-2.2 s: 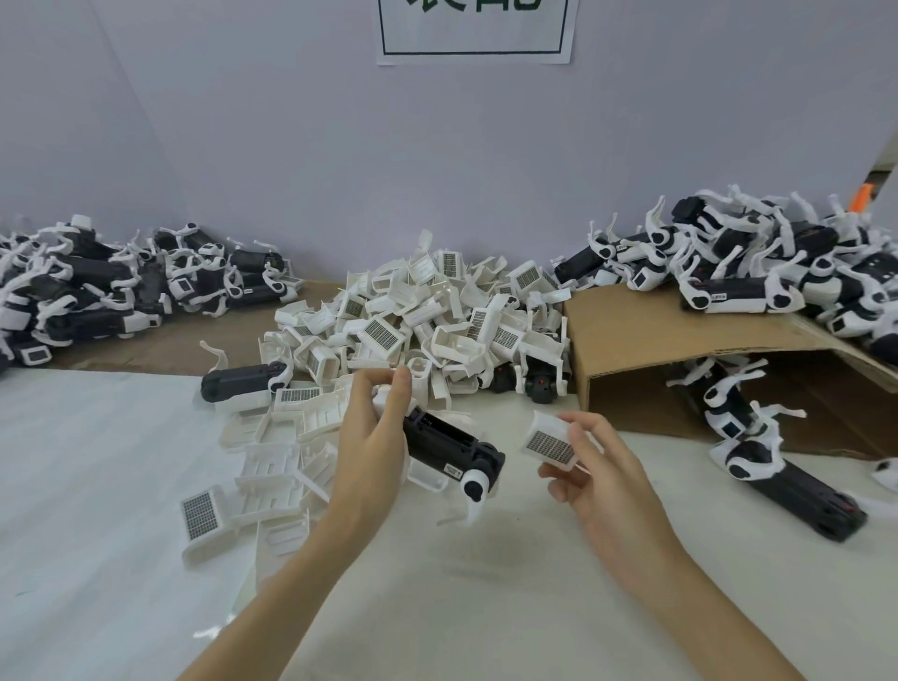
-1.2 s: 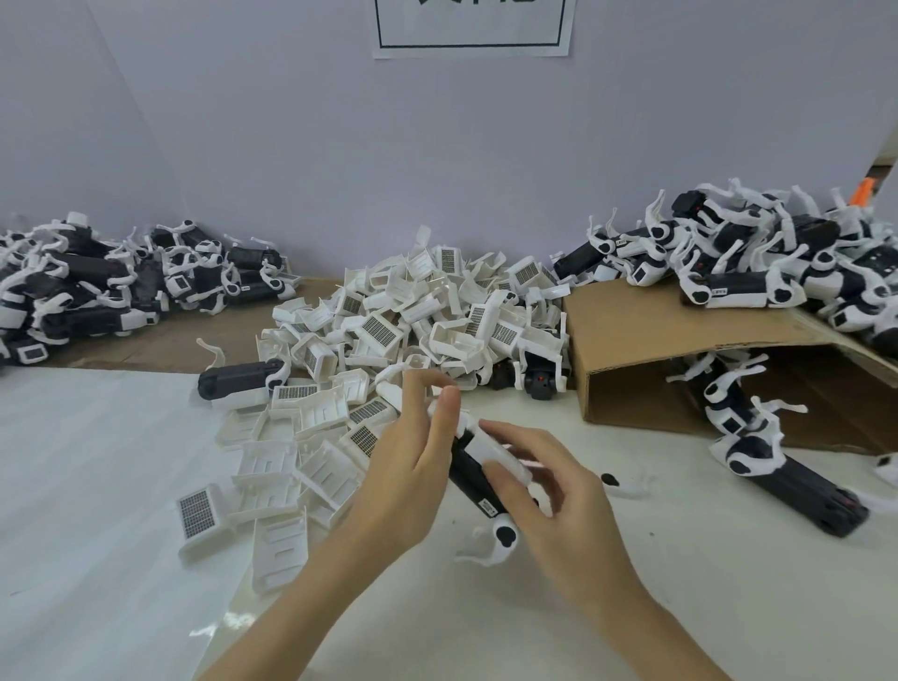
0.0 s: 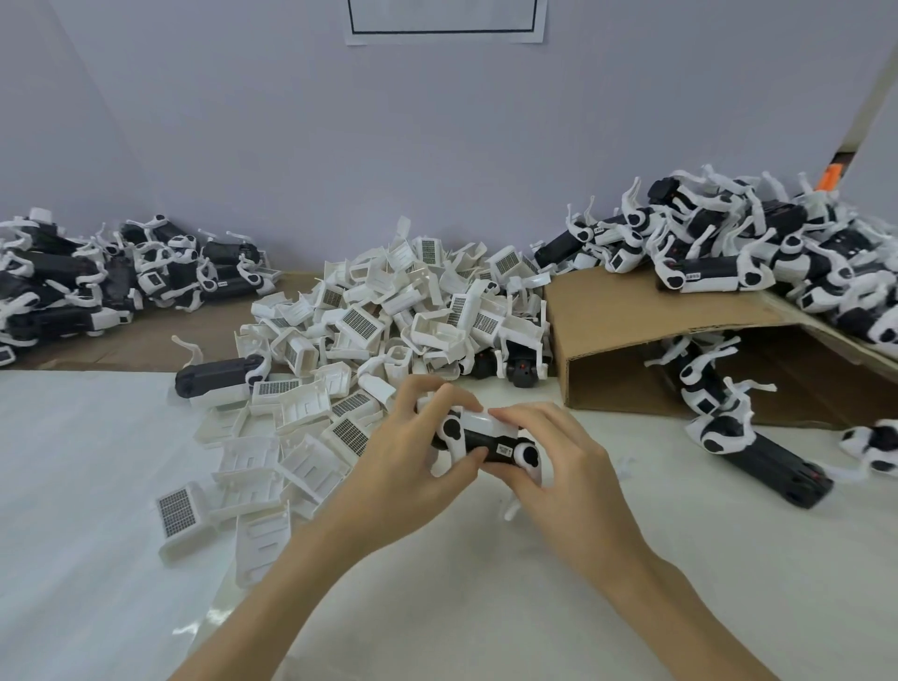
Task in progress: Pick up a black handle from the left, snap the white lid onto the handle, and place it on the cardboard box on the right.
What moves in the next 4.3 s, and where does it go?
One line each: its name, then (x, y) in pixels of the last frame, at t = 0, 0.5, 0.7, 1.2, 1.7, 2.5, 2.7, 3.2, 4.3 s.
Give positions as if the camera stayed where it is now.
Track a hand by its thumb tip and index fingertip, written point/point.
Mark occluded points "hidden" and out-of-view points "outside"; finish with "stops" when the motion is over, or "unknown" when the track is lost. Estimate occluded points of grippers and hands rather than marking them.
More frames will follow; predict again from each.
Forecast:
black handle body with white legs: (484, 442) (485, 444) (486, 443) (485, 460) (476, 463) (478, 453) (481, 454) (471, 447) (474, 447)
white lid with grid panel: (488, 423) (489, 427) (488, 425) (498, 448) (496, 439) (481, 427) stops
left hand: (485, 450)/(481, 410) (483, 453)/(487, 415) (482, 451)/(485, 413) (487, 468)/(502, 421) (462, 411)/(465, 407) (449, 400)/(478, 399) (459, 402)/(483, 407) (482, 468)/(489, 415) (479, 456)/(486, 417)
right hand: (486, 464)/(493, 412) (486, 464)/(495, 418) (486, 465)/(500, 421) (497, 454)/(511, 436) (484, 448)/(476, 420) (466, 469)/(473, 396) (468, 466)/(474, 397) (476, 475)/(489, 403) (476, 468)/(491, 410)

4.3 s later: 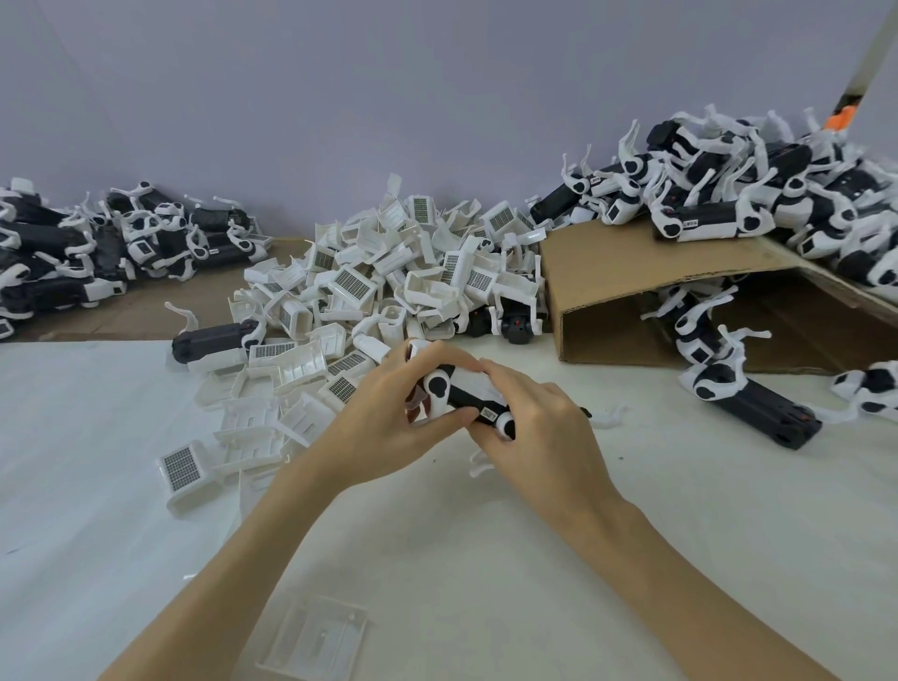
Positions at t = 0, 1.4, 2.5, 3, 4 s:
white lid with grid panel: (474, 383) (470, 385) (476, 412) (472, 411) (486, 376)
left hand: (472, 406)/(478, 369) (458, 408)/(466, 378) (466, 414)/(465, 387) (463, 419)/(467, 382) (456, 364)/(460, 357)
right hand: (470, 420)/(484, 363) (521, 363)/(474, 368) (476, 421)/(469, 397) (465, 440)/(473, 391) (484, 409)/(490, 365)

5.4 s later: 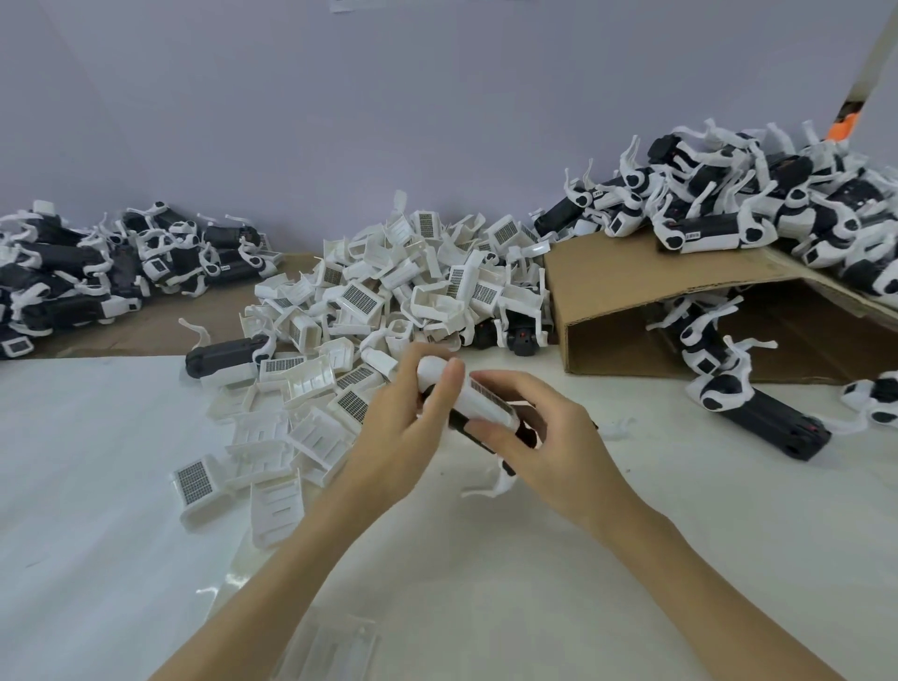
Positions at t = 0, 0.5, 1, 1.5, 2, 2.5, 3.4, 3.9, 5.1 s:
black handle body with white legs: (473, 418) (471, 429) (456, 429) (459, 424) (456, 430) (461, 431) (468, 415) (494, 404) (463, 403)
white lid with grid panel: (487, 406) (490, 421) (475, 426) (479, 427) (478, 432) (483, 434) (489, 416) (499, 429) (490, 420)
left hand: (457, 368)/(462, 364) (453, 372)/(454, 387) (453, 382)/(448, 390) (465, 384)/(446, 397) (461, 391)/(442, 403) (462, 391)/(443, 402) (489, 440)/(461, 364) (464, 402)/(494, 385) (470, 448)/(445, 429)
right hand: (473, 419)/(473, 380) (466, 444)/(469, 404) (451, 451)/(452, 399) (454, 448)/(458, 409) (456, 452)/(446, 414) (452, 451)/(458, 412) (468, 432)/(464, 382) (506, 369)/(472, 405) (472, 423)/(468, 410)

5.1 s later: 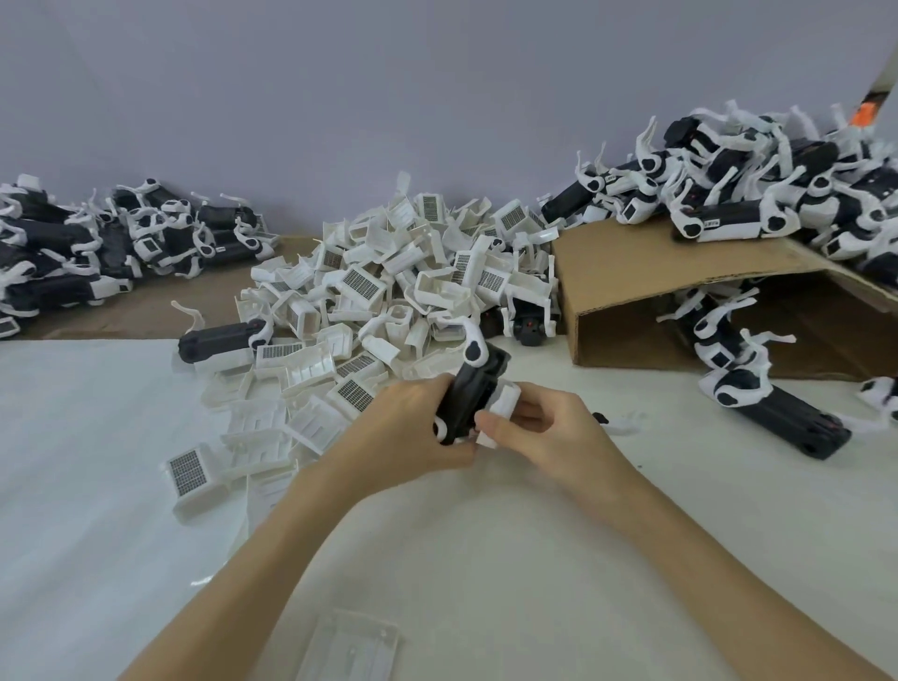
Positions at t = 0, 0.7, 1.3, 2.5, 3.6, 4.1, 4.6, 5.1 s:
black handle body with white legs: (470, 395) (491, 381) (473, 382) (501, 362) (499, 370) (487, 376) (492, 384) (495, 401)
white lid with grid panel: (498, 413) (505, 396) (478, 399) (497, 401) (496, 379) (489, 358) (493, 365) (502, 388)
left hand: (476, 442)/(451, 421) (504, 425)/(488, 387) (488, 416)/(488, 376) (492, 391)/(500, 362) (520, 402)/(484, 322) (460, 380)/(469, 351) (487, 400)/(484, 349) (497, 407)/(488, 375)
right hand: (479, 416)/(474, 403) (482, 392)/(484, 387) (495, 381)/(471, 361) (509, 383)/(498, 343) (518, 364)/(504, 357) (511, 385)/(524, 351) (500, 403)/(504, 356) (496, 415)/(499, 377)

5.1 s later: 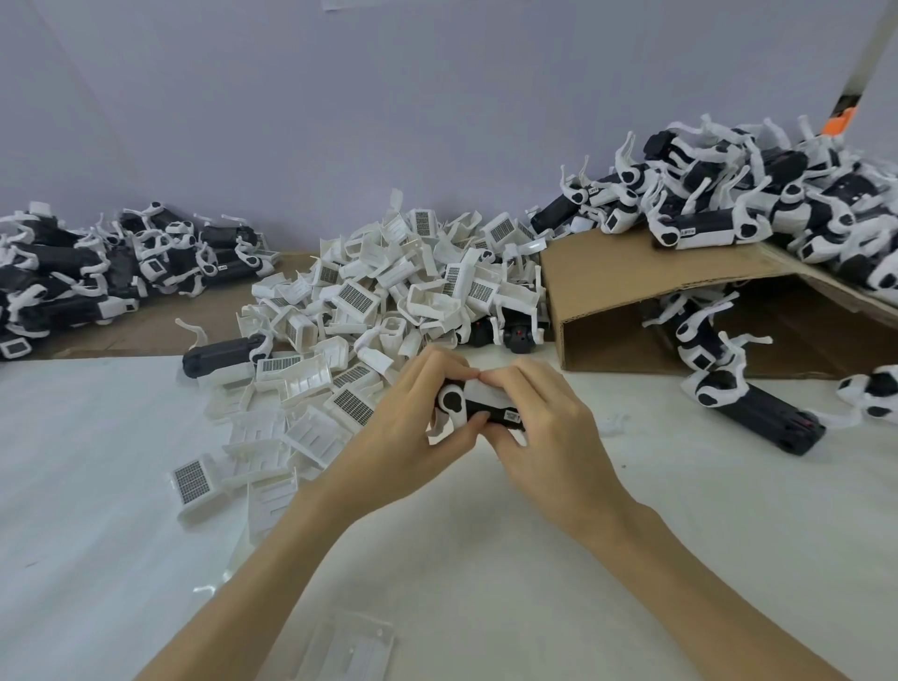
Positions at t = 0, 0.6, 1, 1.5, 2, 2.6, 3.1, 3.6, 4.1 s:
black handle body with white legs: (481, 406) (481, 402) (486, 392) (478, 409) (473, 407) (488, 403) (459, 379) (457, 395) (587, 200)
white lid with grid panel: (487, 393) (488, 390) (497, 402) (485, 416) (486, 399) (475, 378) (466, 360) (465, 396) (605, 188)
left hand: (482, 411)/(474, 381) (472, 413)/(469, 382) (488, 411)/(461, 349) (479, 396)/(460, 373) (478, 381)/(456, 373) (499, 386)/(503, 368) (435, 341)/(444, 367) (433, 432)/(439, 359) (394, 355)/(410, 340)
right hand: (483, 419)/(484, 382) (488, 407)/(483, 372) (479, 416)/(494, 378) (487, 401)/(477, 405) (467, 434)/(464, 379) (485, 420)/(463, 372) (496, 367)/(473, 379) (484, 434)/(486, 359) (636, 209)/(580, 240)

